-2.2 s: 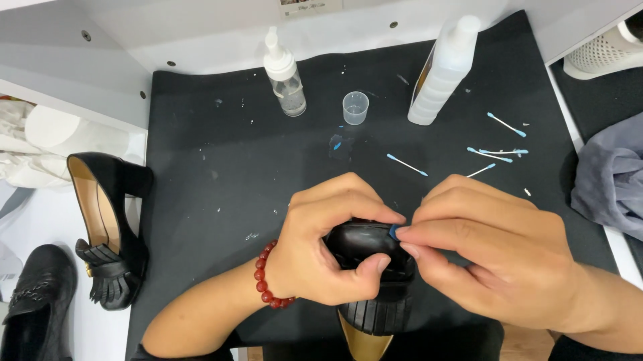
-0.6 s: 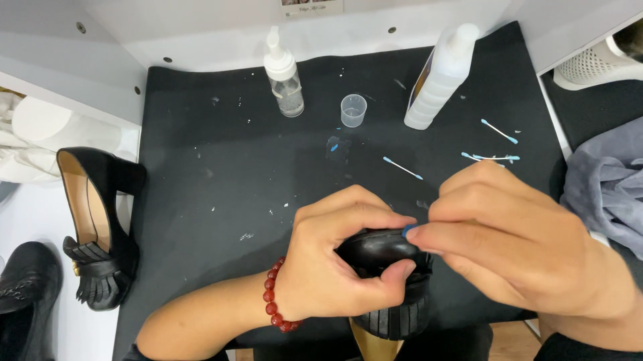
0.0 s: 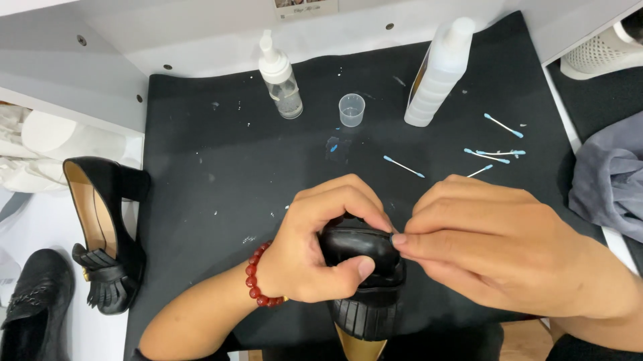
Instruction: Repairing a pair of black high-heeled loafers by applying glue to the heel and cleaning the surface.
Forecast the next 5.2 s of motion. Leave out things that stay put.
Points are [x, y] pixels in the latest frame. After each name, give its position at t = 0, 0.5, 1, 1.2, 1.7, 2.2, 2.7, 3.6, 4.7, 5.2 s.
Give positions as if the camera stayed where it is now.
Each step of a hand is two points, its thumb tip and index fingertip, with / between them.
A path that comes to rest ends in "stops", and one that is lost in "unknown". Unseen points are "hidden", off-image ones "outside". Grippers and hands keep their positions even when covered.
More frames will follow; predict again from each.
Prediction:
small blue sanding pad: [395, 236] [388, 239] [379, 238] [385, 239] [381, 242] [399, 225] [390, 242] [376, 245] stops
left hand: [363, 264]/[373, 233] [355, 261]/[365, 233] [359, 263]/[367, 235] [359, 263]/[365, 235] [362, 267]/[370, 239] [360, 259]/[363, 236] [354, 264]/[362, 239] [356, 267]/[366, 244] [357, 263]/[365, 238] [358, 264]/[369, 239]
right hand: [411, 264]/[405, 241] [404, 263]/[400, 243] [399, 260]/[392, 234] [406, 258]/[395, 233] [406, 261]/[394, 235] [420, 238]/[422, 217] [407, 267]/[395, 245] [403, 261]/[391, 238] [394, 258]/[386, 240] [393, 268]/[387, 247]

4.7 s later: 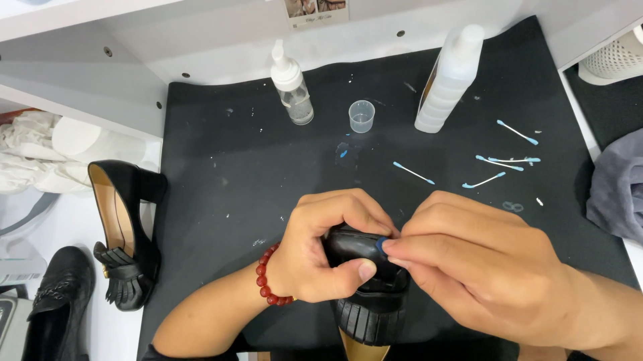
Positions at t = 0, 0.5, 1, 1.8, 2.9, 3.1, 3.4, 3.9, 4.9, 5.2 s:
small blue sanding pad: [382, 246] [382, 250] [387, 257] [394, 252] [388, 249] [383, 256] [387, 254] [387, 243] [383, 249] [383, 255]
left hand: [366, 266]/[374, 242] [367, 268]/[378, 242] [359, 273]/[370, 250] [360, 274]/[371, 251] [365, 270]/[366, 248] [365, 269]/[366, 244] [367, 269]/[366, 244] [364, 271]/[369, 244] [362, 274]/[365, 249] [362, 274]/[365, 251]
right hand: [403, 261]/[394, 243] [402, 272]/[395, 250] [403, 271]/[398, 257] [414, 272]/[406, 252] [411, 270]/[396, 242] [410, 281]/[390, 249] [410, 273]/[397, 245] [412, 270]/[399, 242] [407, 272]/[393, 246] [404, 283]/[395, 251]

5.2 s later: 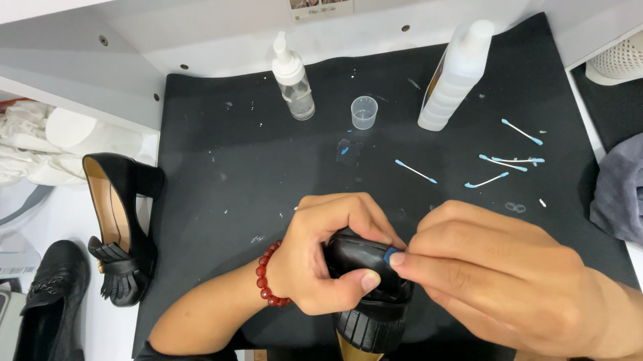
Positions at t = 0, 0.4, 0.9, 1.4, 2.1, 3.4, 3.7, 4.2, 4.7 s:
small blue sanding pad: [391, 256] [397, 250] [399, 251] [398, 259] [386, 251] [397, 242] [385, 251] [383, 246] [391, 256]
right hand: [412, 285]/[405, 252] [419, 275]/[408, 246] [426, 281]/[408, 249] [418, 284]/[409, 252] [412, 269]/[400, 242] [423, 262]/[412, 238] [411, 271]/[399, 247] [412, 266]/[398, 242] [414, 279]/[403, 250]

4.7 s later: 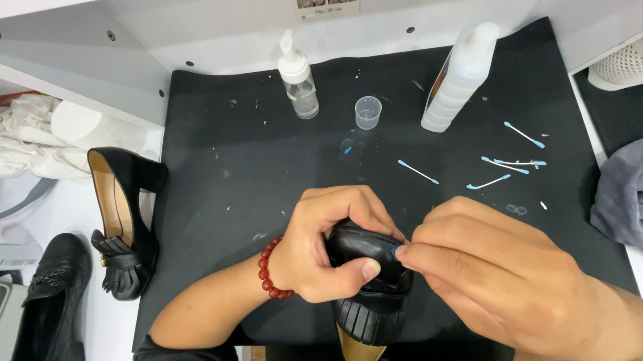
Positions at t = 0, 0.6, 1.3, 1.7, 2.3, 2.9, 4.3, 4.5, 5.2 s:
black heeled loafer with fringe and gold buckle: [371, 288] [371, 289] [371, 287] [386, 285] [385, 280] [386, 279] [384, 283] [389, 288] [398, 287]
small blue sanding pad: [397, 252] [408, 233] [410, 230] [398, 232] [391, 227] [393, 227] [397, 222] [396, 228] [410, 228]
left hand: [369, 263]/[376, 238] [367, 272]/[379, 243] [366, 260]/[372, 254] [391, 260]/[376, 223] [390, 251]/[364, 220] [390, 248]/[358, 220] [357, 228]/[388, 207] [368, 238]/[396, 221] [356, 232]/[403, 227]
right hand: [420, 275]/[410, 246] [436, 251]/[427, 229] [432, 247]/[428, 226] [422, 252]/[409, 229] [416, 245]/[402, 224] [417, 248]/[406, 225] [429, 242]/[413, 220] [418, 246]/[411, 226] [432, 245]/[425, 225]

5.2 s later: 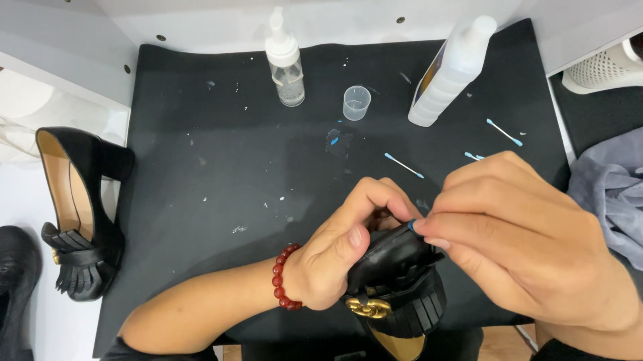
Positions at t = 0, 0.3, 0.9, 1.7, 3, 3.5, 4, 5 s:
black heeled loafer with fringe and gold buckle: [398, 287] [397, 283] [397, 282] [393, 280] [395, 281] [392, 278] [386, 270] [397, 260]
small blue sanding pad: [412, 225] [416, 219] [408, 213] hidden [404, 219] [414, 196] [416, 255] [429, 225]
left hand: [356, 229]/[400, 222] [354, 224]/[396, 218] [354, 222]/[391, 216] [353, 220]/[385, 215] [353, 221]/[388, 208] [351, 219]/[389, 202] [346, 221]/[380, 194] [370, 236]/[391, 180]
right hand: [433, 243]/[429, 221] [436, 239]/[431, 218] [434, 235]/[425, 213] [433, 231]/[430, 217] [421, 246]/[414, 224] [436, 206]/[436, 194] [438, 270]/[432, 252] [452, 234]/[449, 216]

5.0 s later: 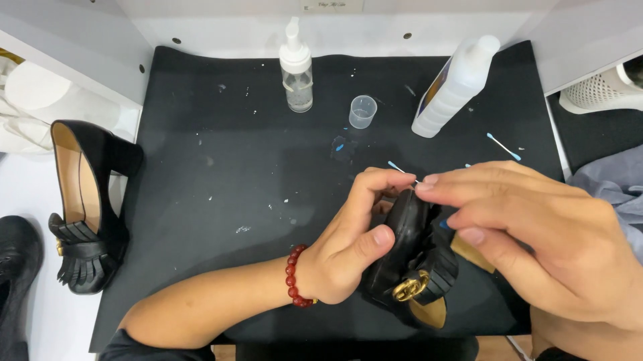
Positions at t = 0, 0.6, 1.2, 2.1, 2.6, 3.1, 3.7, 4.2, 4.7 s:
black heeled loafer with fringe and gold buckle: [412, 259] [413, 255] [403, 245] [401, 236] [381, 172] [401, 226] [369, 225] [368, 228] [369, 230]
small blue sanding pad: [444, 226] [440, 238] [429, 256] [427, 242] [513, 120] [455, 192] [396, 264] [382, 274] [382, 282]
left hand: [388, 233]/[405, 182] [402, 257]/[402, 191] [393, 234]/[393, 181] [398, 249]/[396, 168] [356, 201]/[301, 152] [395, 295]/[397, 262] [381, 286]/[356, 245] [377, 285]/[358, 248] [375, 287]/[361, 252]
right hand: [466, 235]/[463, 218] [457, 247]/[456, 228] [448, 277]/[446, 252] [449, 257]/[441, 234] [529, 119]/[524, 113] [462, 140]/[452, 144] [395, 273]/[400, 266] [381, 285]/[380, 281] [382, 288]/[380, 289]

